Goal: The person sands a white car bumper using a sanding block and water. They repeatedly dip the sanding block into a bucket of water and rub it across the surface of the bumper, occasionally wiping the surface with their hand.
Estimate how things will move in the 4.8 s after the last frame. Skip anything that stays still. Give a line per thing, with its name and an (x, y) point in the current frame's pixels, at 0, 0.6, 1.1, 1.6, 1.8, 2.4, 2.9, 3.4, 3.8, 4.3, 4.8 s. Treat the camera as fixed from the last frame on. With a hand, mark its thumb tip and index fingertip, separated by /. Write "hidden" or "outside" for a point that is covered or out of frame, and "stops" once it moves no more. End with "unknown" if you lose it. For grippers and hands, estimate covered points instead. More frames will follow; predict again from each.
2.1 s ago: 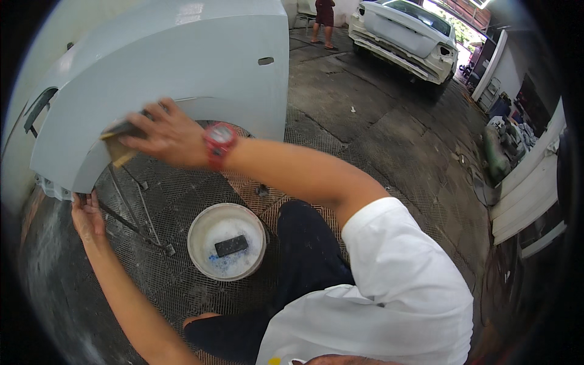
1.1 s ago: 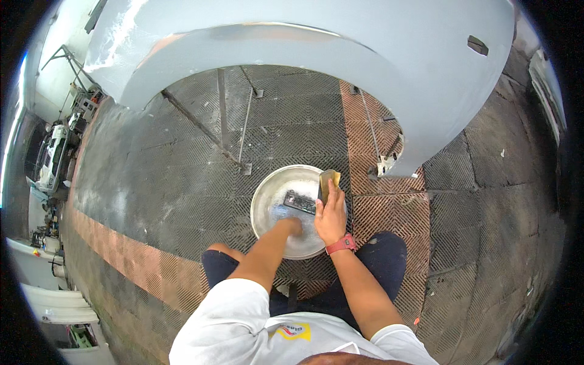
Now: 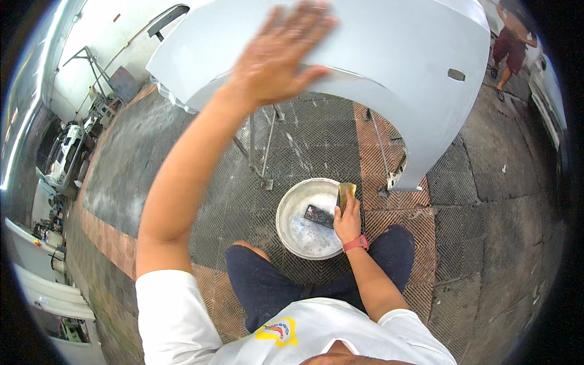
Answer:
yellow sandpaper-wrapped sanding block: (346, 196) (345, 196) (347, 198) (315, 210) (316, 216) (326, 217) (255, 33) (232, 54) (247, 53) (210, 48) (234, 42)
black rectangular sanding pad: (319, 216) (319, 216) (319, 216) (312, 218) (313, 224) (316, 243) (305, 240) stops
left hand: (329, 74)/(336, 22) (319, 105)/(333, 62) (244, 104)/(228, 67) (303, 220)/(297, 208) (312, 228)/(311, 222) (315, 234)/(313, 229) (186, 108)/(196, 114) (183, 89)/(198, 84) (186, 87)/(203, 83) (185, 88)/(201, 85) (183, 90)/(199, 87)
right hand: (337, 209)/(349, 190) (337, 209)/(348, 191) (338, 209)/(349, 190) (319, 220)/(323, 202) (317, 222)/(324, 210) (329, 212)/(330, 209) (280, 55)/(260, 37) (271, 50)/(234, 54) (276, 54)/(237, 58) (242, 51)/(207, 52) (269, 47)/(229, 43)

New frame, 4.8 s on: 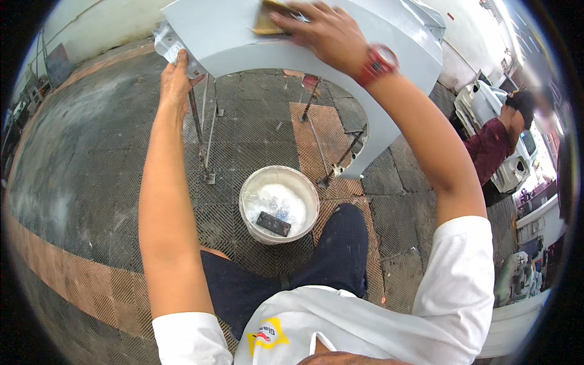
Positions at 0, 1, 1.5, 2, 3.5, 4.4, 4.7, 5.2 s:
yellow sandpaper-wrapped sanding block: (278, 20) (329, 52) (300, 33) (257, 11) (333, 49) (265, 26) (243, 65) (278, 208)
left hand: (186, 48)/(196, 52) (189, 47)/(197, 52) (192, 47)/(200, 52) (190, 47)/(200, 52) (187, 48)/(195, 54) (190, 47)/(198, 51) (156, 60)/(160, 61) (283, 216)/(277, 221)
right hand: (304, 36)/(277, 19) (341, 63)/(322, 45) (316, 45)/(291, 28) (294, 26)/(259, 12) (343, 62)/(324, 40) (289, 40)/(264, 25) (260, 86)/(243, 72) (278, 219)/(277, 205)

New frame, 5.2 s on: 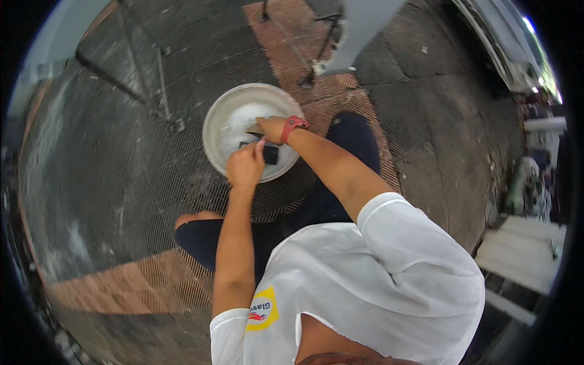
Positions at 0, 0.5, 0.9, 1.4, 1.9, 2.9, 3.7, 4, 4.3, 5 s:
yellow sandpaper-wrapped sanding block: (257, 129) (252, 129) (246, 130) (258, 129) (256, 131) (261, 132) (257, 131) (250, 142) (252, 124) hidden
left hand: (260, 143)/(256, 149) (257, 141)/(252, 144) (221, 124)/(231, 122) outside unknown
right hand: (262, 142)/(255, 126) (253, 148)/(252, 143) (255, 120)/(244, 116) (271, 138)/(267, 125) (268, 142)/(266, 128) (273, 142)/(269, 130) (267, 137)/(261, 120) (253, 142)/(258, 137) (263, 128)/(258, 122) unknown

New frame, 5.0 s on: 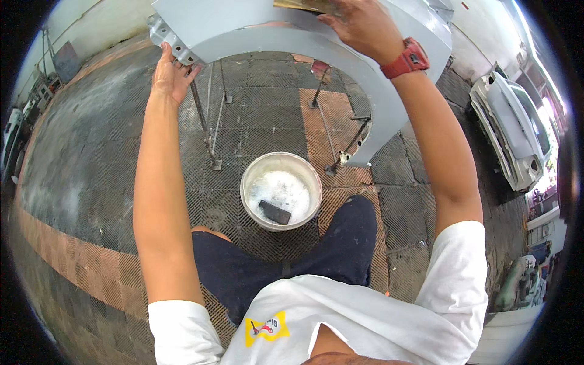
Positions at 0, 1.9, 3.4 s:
yellow sandpaper-wrapped sanding block: (301, 5) (203, 28) (169, 23)
left hand: (164, 43)/(178, 49) (185, 43)/(195, 47) (183, 45)/(196, 45)
right hand: (323, 15)/outside (244, 19)/(208, 11) (204, 15)/(176, 12)

